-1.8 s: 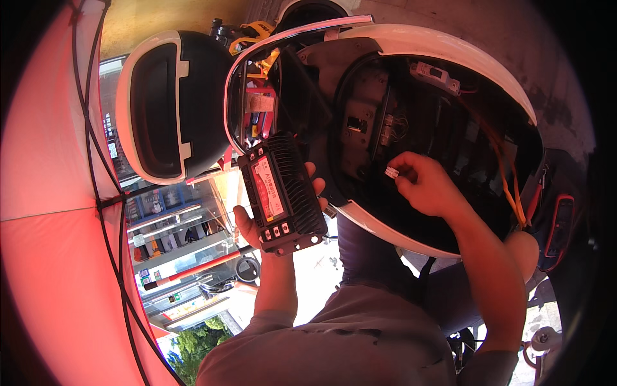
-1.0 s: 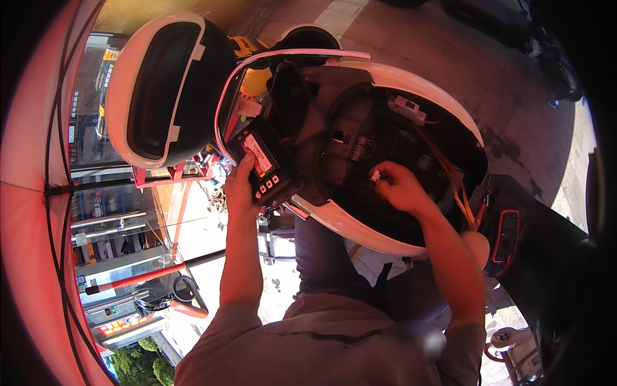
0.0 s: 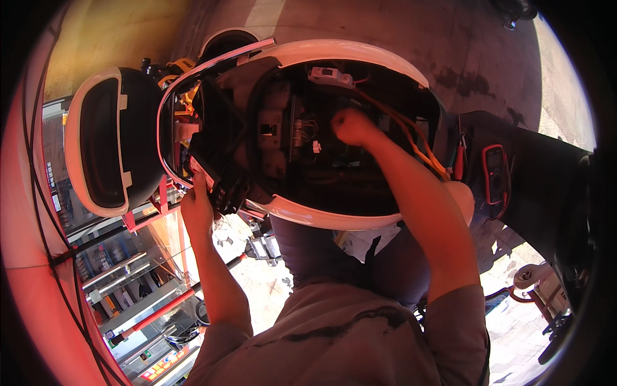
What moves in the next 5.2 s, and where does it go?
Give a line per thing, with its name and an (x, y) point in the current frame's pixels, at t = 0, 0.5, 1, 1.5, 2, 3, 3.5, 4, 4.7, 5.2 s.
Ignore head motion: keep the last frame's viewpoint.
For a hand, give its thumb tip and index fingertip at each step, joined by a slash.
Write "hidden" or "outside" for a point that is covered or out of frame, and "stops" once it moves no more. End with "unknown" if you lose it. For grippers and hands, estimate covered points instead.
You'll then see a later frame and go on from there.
left hand: (196, 171)/(210, 191) (193, 202)/(185, 197) (314, 192)/(309, 183) (323, 190)/(319, 183) (323, 191)/(318, 185) (323, 192)/(319, 186) stops
right hand: (334, 127)/(331, 127) (297, 126)/(304, 122) (294, 128)/(301, 130) (289, 129)/(303, 132) (293, 127)/(304, 131) (294, 131)/(304, 134) (292, 134)/(305, 133) (293, 130)/(302, 132) (309, 138)/(310, 127) (296, 142)/(309, 138)

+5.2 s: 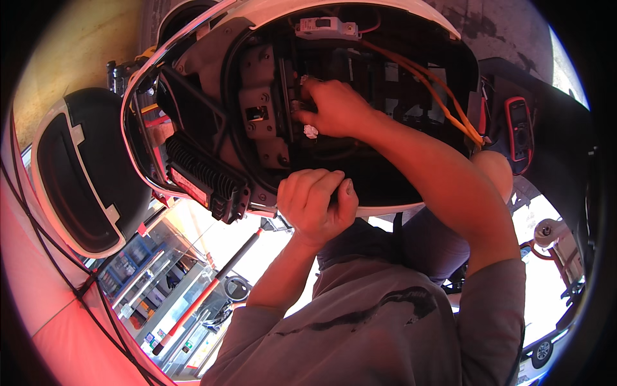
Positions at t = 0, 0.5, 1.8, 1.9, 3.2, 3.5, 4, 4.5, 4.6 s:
multi-wire harness plug: (297, 108) (300, 102) (341, 91) (347, 94) (370, 104) stops
right hand: (293, 115)/(308, 107) (287, 116)/(302, 122) (332, 103)/(338, 99) (339, 104)/(342, 96) (293, 89)/(294, 64) (287, 94)/(287, 65) (286, 93)/(286, 65) (292, 90)/(288, 64) (298, 83)/(289, 61)

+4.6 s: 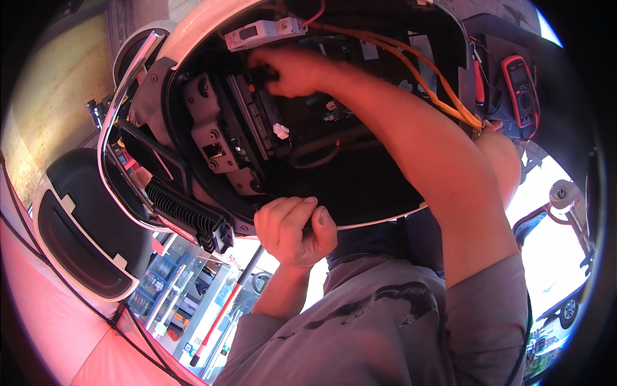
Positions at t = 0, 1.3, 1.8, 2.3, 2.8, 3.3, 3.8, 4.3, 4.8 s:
black plastic terminal cover: hidden hidden hidden hidden hidden hidden hidden (523, 115) (494, 79)
left hand: (320, 204)/(312, 200) (318, 203)/(311, 199) (313, 201)/(308, 198) (319, 202)/(312, 198) (325, 201)/(315, 198) (328, 200)/(318, 197) (327, 199)/(315, 196) (313, 188)/(307, 187) (304, 189)/(302, 186)
right hand: (263, 90)/(249, 68) (263, 81)/(251, 66) (264, 84)/(251, 66) (236, 62)/(229, 65) (240, 53)/(241, 57) (244, 49)/(243, 48) (250, 47)/(254, 48) (528, 81)/(515, 83) (495, 79)/(496, 75)

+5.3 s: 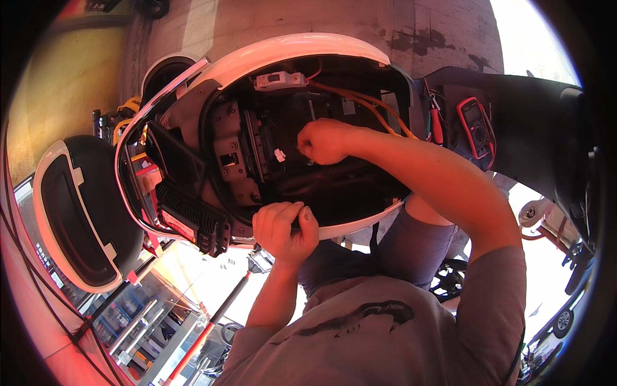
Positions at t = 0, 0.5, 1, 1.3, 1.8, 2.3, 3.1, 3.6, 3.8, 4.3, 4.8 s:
small black plastic cover: hidden hidden (269, 126) (275, 128) (469, 100) hidden hidden hidden hidden hidden hidden
left hand: (304, 205)/(299, 204) (315, 213)/(308, 207) (307, 212)/(300, 209) (306, 209)/(300, 206) (296, 205)/(293, 201) (287, 205)/(284, 201) (274, 193)/(273, 192) (317, 276)/(318, 275) (357, 245)/(355, 245) (376, 201)/(379, 202) (369, 206)/(372, 206)
right hand: (305, 153)/(307, 153) (294, 177)/(280, 145) (285, 164)/(268, 124) (282, 154)/(273, 131) (467, 101)/(462, 97) (469, 121)/(468, 118) (418, 208)/(425, 209) (401, 181)/(406, 183) (429, 166)/(428, 168) (463, 159)/(455, 158) (379, 206)/(385, 210)

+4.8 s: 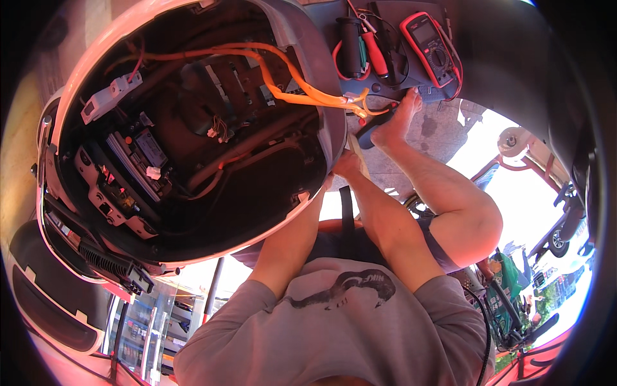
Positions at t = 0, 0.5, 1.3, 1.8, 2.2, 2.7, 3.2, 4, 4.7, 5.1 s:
left hand: (319, 154)/(323, 153) (322, 156)/(328, 157) (321, 168)/(326, 169) (334, 166)/(339, 166) (333, 177)/(338, 177) (331, 191)/(336, 191) (307, 189)/(312, 190) (293, 179)/(297, 179) (280, 164)/(283, 164) (288, 163)/(289, 165)
right hand: (329, 154)/(338, 157) (352, 113)/(349, 111) (403, 95)/(406, 92) (387, 103)/(411, 85) (393, 98)/(415, 92) (392, 99)/(415, 92) (349, 115)/(360, 114) (364, 121)/(366, 121) (365, 70)/(382, 65) (373, 58)/(384, 62)

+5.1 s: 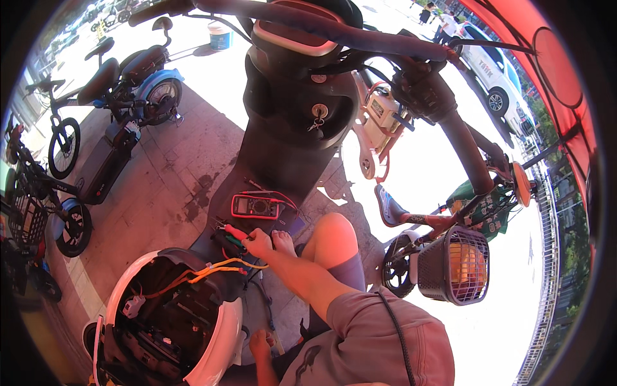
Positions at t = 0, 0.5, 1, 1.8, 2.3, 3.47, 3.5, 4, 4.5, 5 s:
red-handled screwdriver: (233, 232) (198, 248) (172, 302) (176, 315) (173, 314) (182, 323) (183, 323) (188, 326) (195, 327) (195, 327)
left hand: (261, 331)/(265, 332) (270, 376)/(279, 373) (160, 308)/(165, 304) (207, 327)/(201, 327) (212, 339)/(207, 342) (212, 339)/(210, 346) (210, 336)/(207, 343) (217, 351)/(207, 356) (213, 344)/(212, 357) (211, 344)/(212, 357)
right hand: (242, 241)/(250, 237) (246, 234)/(243, 221) (183, 287)/(181, 279) (187, 299)/(187, 297) (188, 297)/(187, 294) (197, 314)/(198, 307) (200, 316)/(200, 308) (209, 324)/(207, 316) (215, 324)/(218, 318) (214, 322)/(215, 318)

